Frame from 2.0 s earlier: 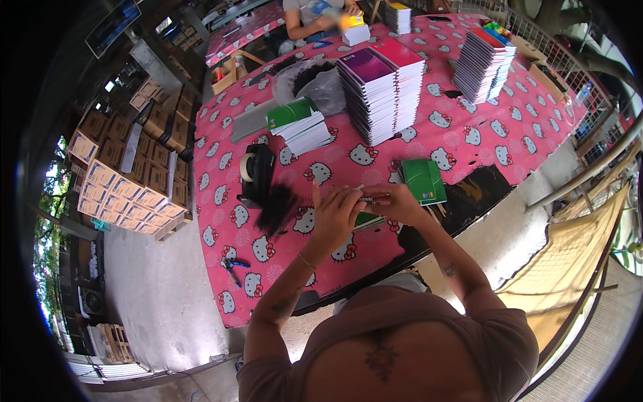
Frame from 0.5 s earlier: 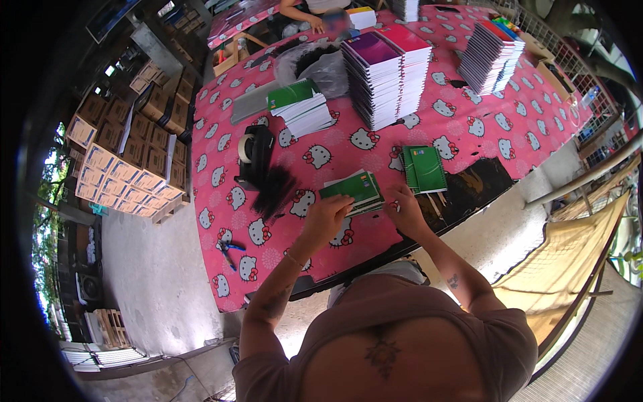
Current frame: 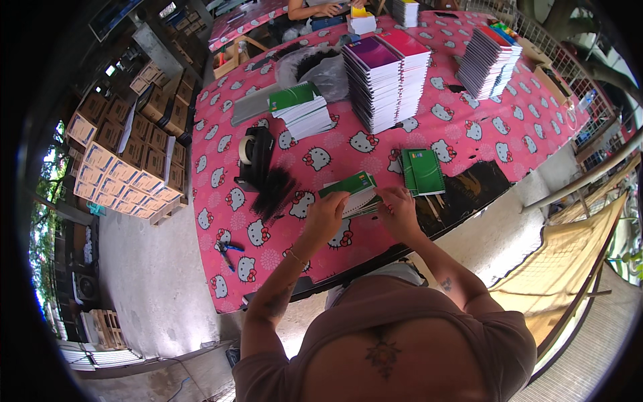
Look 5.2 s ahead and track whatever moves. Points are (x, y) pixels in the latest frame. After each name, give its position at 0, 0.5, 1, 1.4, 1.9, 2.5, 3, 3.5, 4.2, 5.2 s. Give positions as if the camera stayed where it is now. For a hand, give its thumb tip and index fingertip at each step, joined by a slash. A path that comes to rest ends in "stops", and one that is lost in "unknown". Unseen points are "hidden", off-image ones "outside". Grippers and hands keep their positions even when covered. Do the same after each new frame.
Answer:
black spiral coil: hidden hidden hidden (303, 199) (303, 197) (313, 190) (315, 187) (324, 173) (345, 186) (360, 183)
left hand: (346, 201)/(347, 194) (344, 198)/(352, 181) (312, 228)/(311, 216) (308, 205)/(306, 195) (308, 201)/(306, 192) (323, 195)/(317, 173) (347, 203)/(322, 172) (357, 205)/(331, 173) (360, 202)/(337, 172) (357, 192)/(356, 184)
right hand: (383, 203)/(378, 187) (362, 196)/(366, 175) (354, 196)/(352, 187) (357, 195)/(354, 185) (357, 195)/(354, 186) (359, 196)/(356, 187) (356, 191)/(355, 182) (355, 186)/(354, 177) (352, 198)/(347, 186) (371, 192)/(366, 182)

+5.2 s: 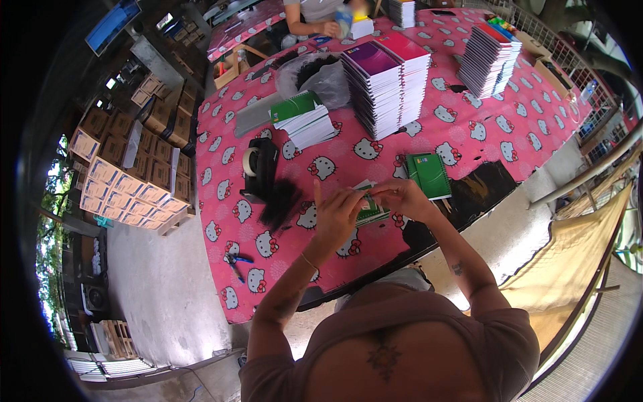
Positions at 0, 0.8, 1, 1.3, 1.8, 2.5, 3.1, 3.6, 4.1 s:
small green notebook: (364, 200) (365, 196) (402, 169) (429, 171) stops
small green notebook: hidden hidden (369, 205) (357, 206) (358, 208) (358, 212) (358, 212) (359, 206) (360, 204)
black spiral coil: (366, 194) (368, 192) (397, 166) (414, 174) stops
black spiral coil: hidden hidden hidden hidden hidden (307, 209) (314, 208) (318, 191) (339, 190)
left hand: (362, 202)/(361, 194) (367, 203)/(368, 193) (364, 206)/(362, 192) (359, 225)/(361, 214) (350, 214)/(343, 193) (318, 211)/(317, 203) (327, 210)/(324, 199) (355, 220)/(331, 194) (356, 213)/(330, 182)
right hand: (377, 201)/(372, 192) (379, 200)/(374, 188) (409, 190)/(406, 167) (418, 197)/(420, 172) (367, 210)/(366, 194) (367, 207)/(360, 197) (366, 208)/(360, 198) stops

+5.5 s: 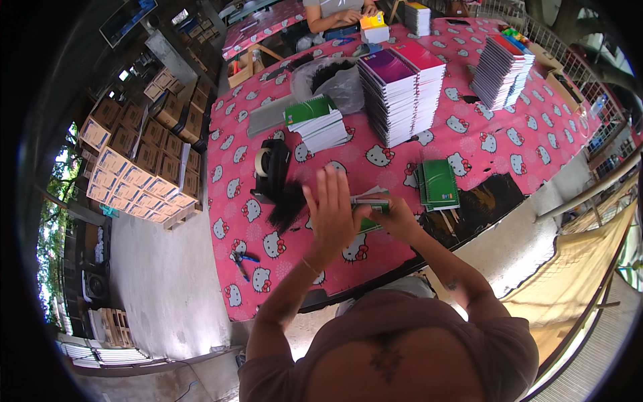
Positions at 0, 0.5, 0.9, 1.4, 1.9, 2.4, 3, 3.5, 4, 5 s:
small green notebook: (368, 209) (369, 211) (353, 211) (372, 208) (374, 207) (386, 206) (439, 177) stops
black spiral coil: (360, 202) (366, 206) (354, 205) (373, 204) (378, 202) (392, 202) (423, 179) (428, 183) stops
black spiral coil: hidden hidden hidden hidden hidden hidden hidden hidden (298, 202) (322, 211)
left hand: (374, 215)/(348, 183) (374, 222)/(363, 195) (386, 232)/(368, 200) (372, 212)/(369, 198) (373, 212)/(373, 204) (388, 212)/(386, 202) (367, 225)/(369, 213) (354, 216)/(336, 198) (310, 211)/(306, 202) (337, 217)/(335, 206)
right hand: (367, 210)/(362, 198) (369, 214)/(363, 201) (370, 216)/(363, 201) (377, 214)/(371, 198) (386, 207)/(381, 204) (399, 209)/(400, 197) (434, 187)/(449, 161) (376, 217)/(375, 205) (377, 216)/(372, 206) (375, 215)/(368, 205)

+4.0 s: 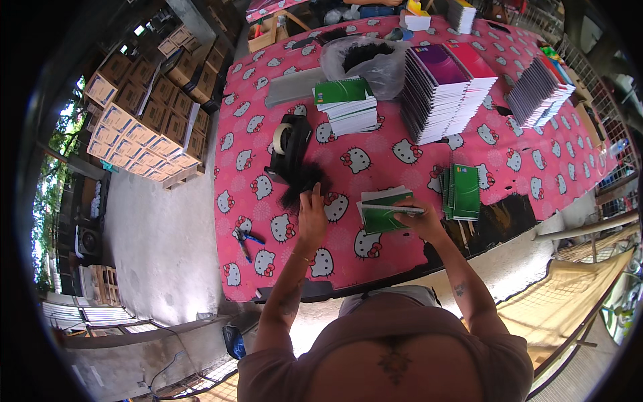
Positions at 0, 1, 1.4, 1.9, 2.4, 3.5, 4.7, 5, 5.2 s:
small green notebook: (389, 216) (386, 216) (387, 216) (387, 215) (395, 216) (391, 202) (401, 210) (405, 211) (424, 216)
black spiral coil: (312, 188) (340, 204) (345, 204) (357, 203) (379, 205) hidden (405, 206) (410, 209) (426, 211)
left hand: (324, 199)/(320, 188) (355, 213)/(355, 201) (359, 212)/(358, 201) (380, 223)/(356, 193) (391, 221)/(364, 187) (395, 218)/(376, 183) (401, 213)/(400, 206) (404, 223)/(404, 213) (420, 210)/(422, 198)
right hand: (395, 217)/(392, 205) (394, 215)/(388, 203) (393, 215)/(387, 204) (392, 214)/(388, 203) (394, 218)/(388, 205) (381, 210)/(377, 196) (417, 215)/(413, 208) (419, 217)/(419, 206) (432, 228)/(430, 203)

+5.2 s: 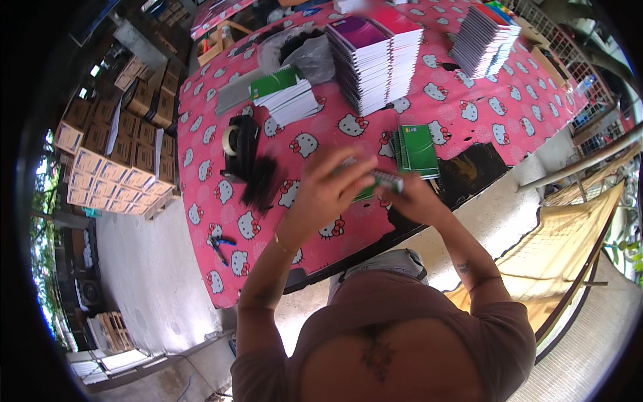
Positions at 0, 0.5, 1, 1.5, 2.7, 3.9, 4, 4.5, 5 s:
small green notebook: (370, 178) (418, 149) stops
small green notebook: hidden (343, 179) (372, 145) (369, 157) (341, 190) stops
black spiral coil: (373, 174) (403, 151) stops
black spiral coil: hidden hidden hidden hidden (279, 183) (297, 186) (303, 181) (310, 186) (310, 177)
left hand: (362, 172)/(361, 160) (337, 190)/(339, 179) (344, 207)/(343, 195) (336, 203)/(338, 194) (293, 188)/(290, 178) (311, 189)/(306, 172) (312, 183)/(305, 164) (311, 187)/(310, 182) (330, 199)/(305, 173)
right hand: (386, 190)/(376, 165) (377, 184)/(381, 144) (382, 150)/(386, 141) (380, 160)/(383, 153) (351, 188)/(343, 178) (348, 185)/(340, 177) (348, 185)/(340, 176) (352, 191)/(343, 180) (354, 186)/(346, 175)

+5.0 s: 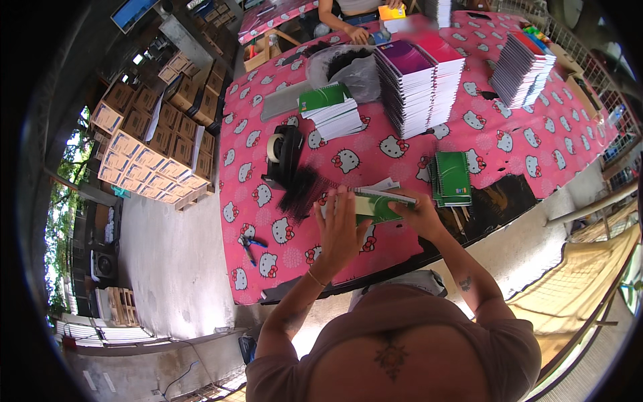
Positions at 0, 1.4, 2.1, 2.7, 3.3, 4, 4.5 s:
small green notebook: (380, 206) (380, 204) (388, 197) (387, 203) (387, 198) (452, 173) (454, 176)
black spiral coil: (352, 192) (372, 199) (386, 192) (389, 198) (392, 193) (438, 174) (440, 177)
left hand: (368, 214)/(348, 187) (383, 205)/(359, 179) (399, 215)/(381, 182) (385, 202)/(385, 192) (389, 206)/(390, 196) (372, 224)/(378, 212) (365, 195)/(366, 187)
right hand: (391, 205)/(385, 194) (381, 204)/(376, 192) (385, 214)/(377, 196) (392, 205)/(387, 193) (401, 201)/(400, 195) (456, 176)/(466, 156) (389, 196)/(389, 183)

